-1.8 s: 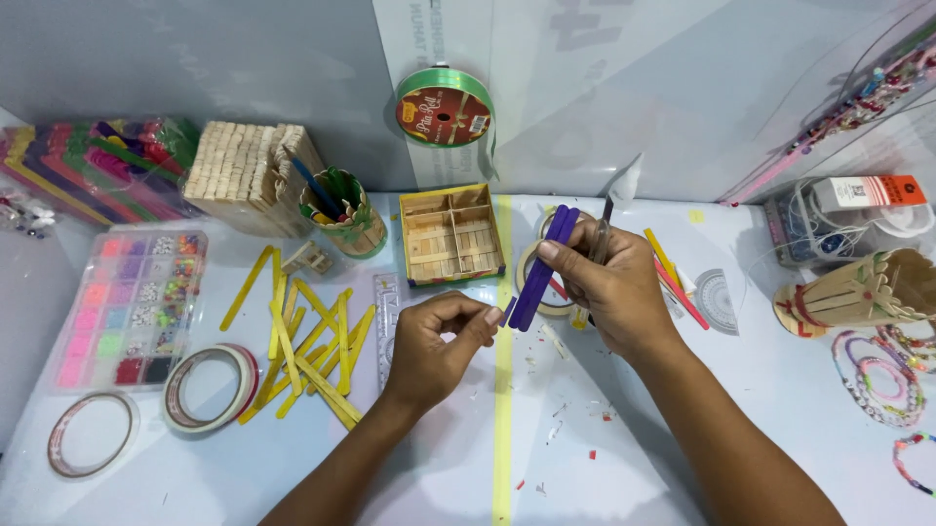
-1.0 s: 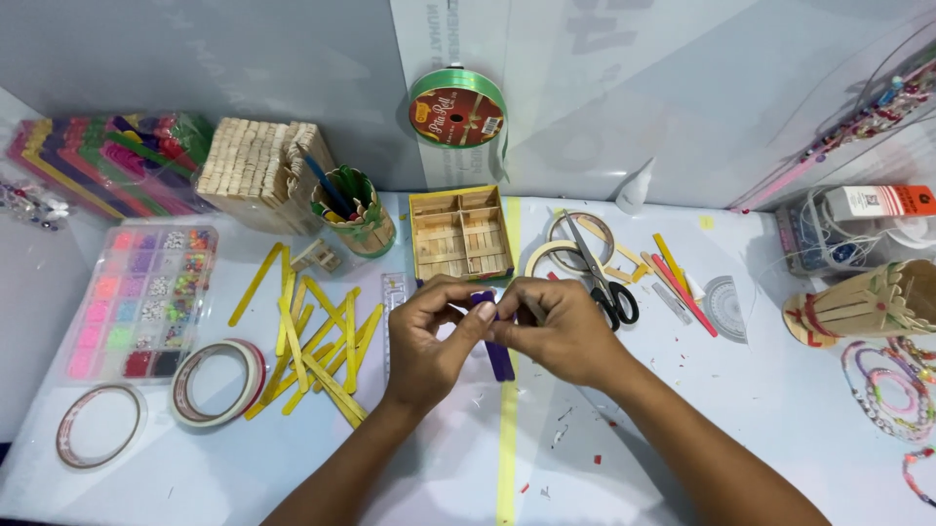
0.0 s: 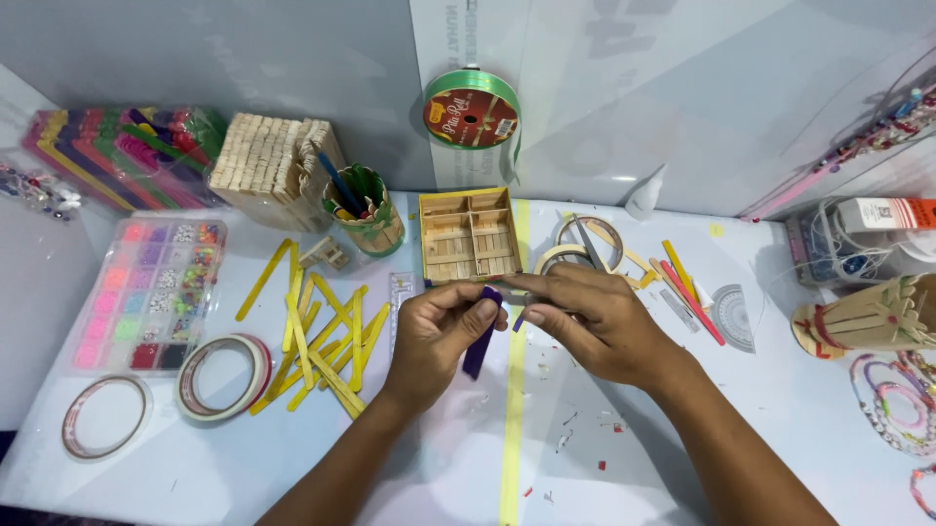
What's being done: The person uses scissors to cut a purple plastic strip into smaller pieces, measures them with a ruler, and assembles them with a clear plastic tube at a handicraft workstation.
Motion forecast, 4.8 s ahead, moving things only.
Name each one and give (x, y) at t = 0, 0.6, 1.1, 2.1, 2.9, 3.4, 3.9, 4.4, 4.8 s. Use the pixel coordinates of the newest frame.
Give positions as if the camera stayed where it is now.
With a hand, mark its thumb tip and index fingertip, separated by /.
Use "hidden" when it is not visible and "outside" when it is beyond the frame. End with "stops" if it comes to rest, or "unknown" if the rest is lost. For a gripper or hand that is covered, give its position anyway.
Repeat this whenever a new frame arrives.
purple craft sticks with white tape backing: (481, 333) (500, 300) (530, 281) (542, 280) (478, 286) (477, 314) (477, 311) (473, 314) (473, 305)
craft knife with yellow end: (548, 297) (561, 293) (593, 273) (610, 264) (552, 316) (542, 341) stops
left hand: (491, 303)/(504, 295) (510, 313)/(481, 254) (508, 312)/(510, 309) (506, 310)/(507, 304) (495, 289)/(493, 317) (453, 271)/(463, 288) (470, 281)/(472, 304) (449, 264)/(456, 277) (466, 275)/(465, 292)
right hand: (531, 305)/(507, 275) (524, 302)/(520, 292) (547, 270)/(550, 267) (562, 258)/(570, 261) (506, 323)/(506, 314) (503, 354)/(501, 354) (504, 350)/(504, 352) (498, 356)/(499, 353) (500, 352)/(500, 344)

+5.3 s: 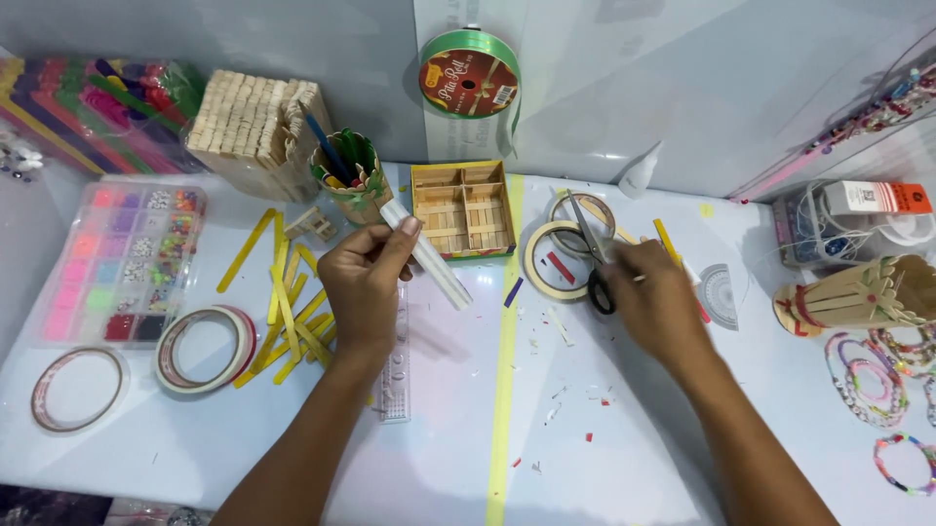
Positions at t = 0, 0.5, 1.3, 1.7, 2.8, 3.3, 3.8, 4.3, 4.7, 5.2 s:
purple craft sticks with white tape backing: (427, 256) (436, 256) (501, 297) (495, 292) (520, 288) (513, 304) (504, 295) (510, 285) (493, 259) (497, 280)
craft knife with yellow end: (629, 272) (650, 254) (670, 281) stops
left hand: (411, 221)/(416, 243) (424, 223)/(426, 244) (504, 275)/(496, 287) (476, 256)/(476, 259) (501, 276)/(495, 280) (515, 305)/(509, 313) (524, 305)/(517, 309) (469, 257)/(466, 264) (453, 246)/(450, 255) (479, 268)/(477, 270)
right hand: (608, 271)/(607, 254) (639, 261)/(643, 244) (518, 337)/(514, 338) (520, 336)/(515, 331) (562, 302)/(563, 309) (539, 325)/(531, 334) (546, 317)/(540, 329) (575, 296)/(566, 305) (607, 269)/(614, 264) (512, 296)/(506, 299)

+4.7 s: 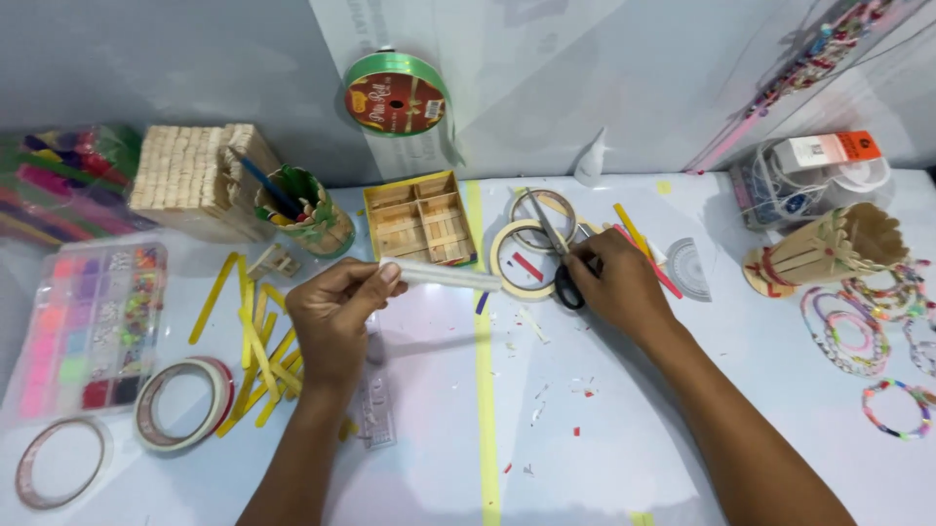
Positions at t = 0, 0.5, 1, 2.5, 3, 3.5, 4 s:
purple craft sticks with white tape backing: (440, 275) (449, 294) (457, 364) (461, 357) (468, 346) (464, 335) (460, 330)
clear plastic ruler: (377, 380) (377, 380) (377, 380) (533, 266) (594, 340) (570, 347) (527, 397)
left hand: (396, 268)/(397, 277) (427, 286)/(426, 287) (300, 244)/(316, 248) (442, 319)/(445, 307) (457, 324)/(458, 312) (459, 348)/(459, 334) (510, 428)/(477, 357)
right hand: (568, 263)/(576, 256) (468, 307)/(463, 311) (434, 337)/(435, 316) (535, 234)/(525, 212) (543, 340)/(549, 278) (509, 338)/(506, 296) (492, 368)/(477, 346)

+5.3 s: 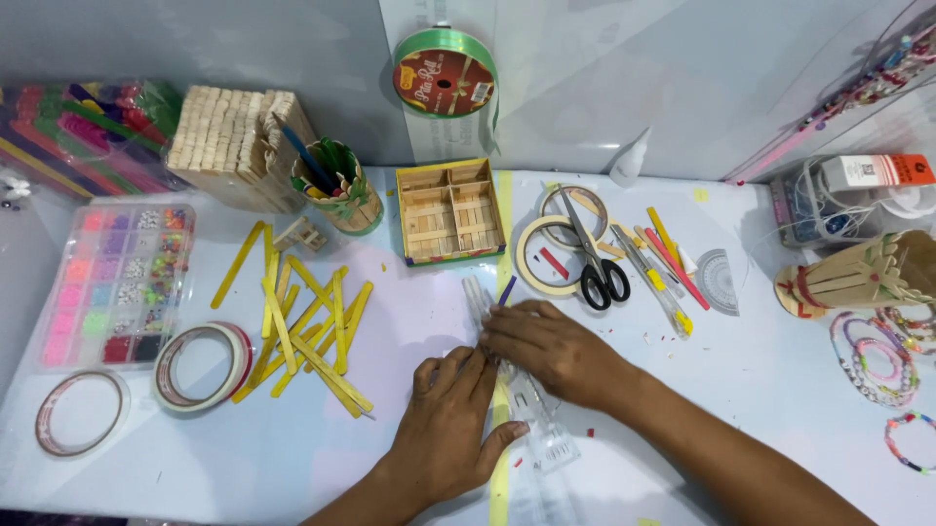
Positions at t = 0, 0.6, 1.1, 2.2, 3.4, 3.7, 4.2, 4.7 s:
clear plastic ruler: (526, 390) (522, 385) (535, 405) (526, 373) (531, 392) (525, 376) (519, 370) (549, 401)
right hand: (508, 349)/(483, 337) (499, 349)/(477, 332) (506, 367)/(488, 342) (502, 341)/(482, 323) (509, 354)/(486, 335) (501, 342)/(479, 325) (500, 337)/(477, 320) (523, 373)/(498, 346)

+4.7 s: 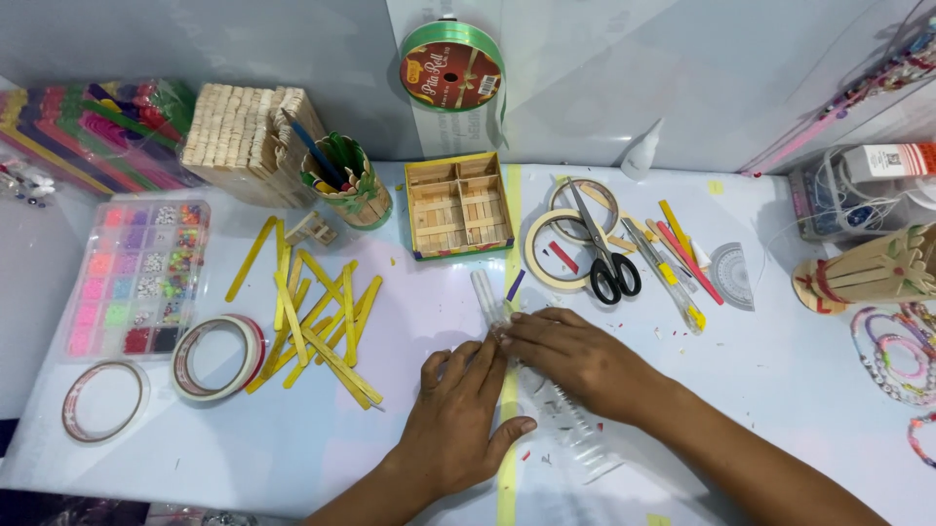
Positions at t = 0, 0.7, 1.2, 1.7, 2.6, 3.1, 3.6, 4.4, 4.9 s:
purple craft sticks with white tape backing: (488, 310) (493, 329) (499, 332) (485, 335) (489, 350) stops
clear plastic ruler: (556, 396) (682, 300) (666, 279) (669, 276) (622, 284) (633, 267) (635, 264) (669, 286) (634, 340)
left hand: (532, 420)/(504, 349) (467, 303)/(485, 298) (468, 349)/(471, 334) (489, 357)/(475, 347) (500, 310)/(502, 306) (524, 288)/(516, 264) (515, 268)/(513, 241) (533, 289)/(530, 276) (523, 288)/(518, 259)
right hand: (530, 367)/(505, 340) (611, 305)/(595, 291) (638, 292)/(626, 267) (642, 284)/(624, 269) (622, 311)/(610, 279) (592, 282)/(573, 264) (586, 268)/(562, 256) (626, 282)/(613, 268) (580, 317)/(575, 295)

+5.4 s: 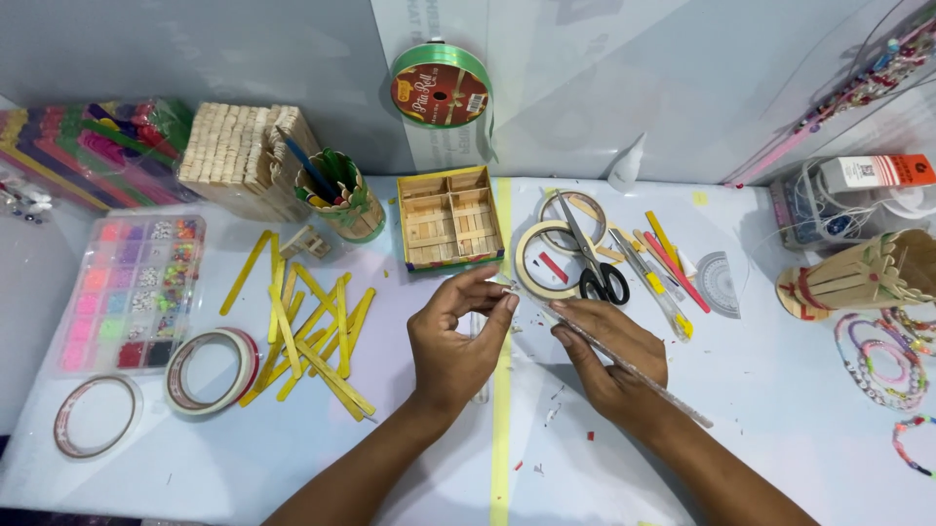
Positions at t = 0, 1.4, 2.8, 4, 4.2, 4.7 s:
clear plastic ruler: (611, 355) (631, 309) (590, 326) (585, 327) (579, 331) (562, 342)
left hand: (513, 299)/(495, 270) (525, 319)/(508, 267) (544, 340)/(541, 281) (534, 326)/(533, 280) (536, 331)/(540, 285) (526, 335)/(536, 283)
right hand: (563, 331)/(553, 306) (610, 324)/(647, 329) (563, 326)/(558, 320) (555, 329)/(558, 318) (555, 322)/(553, 320) (549, 324)/(541, 320)

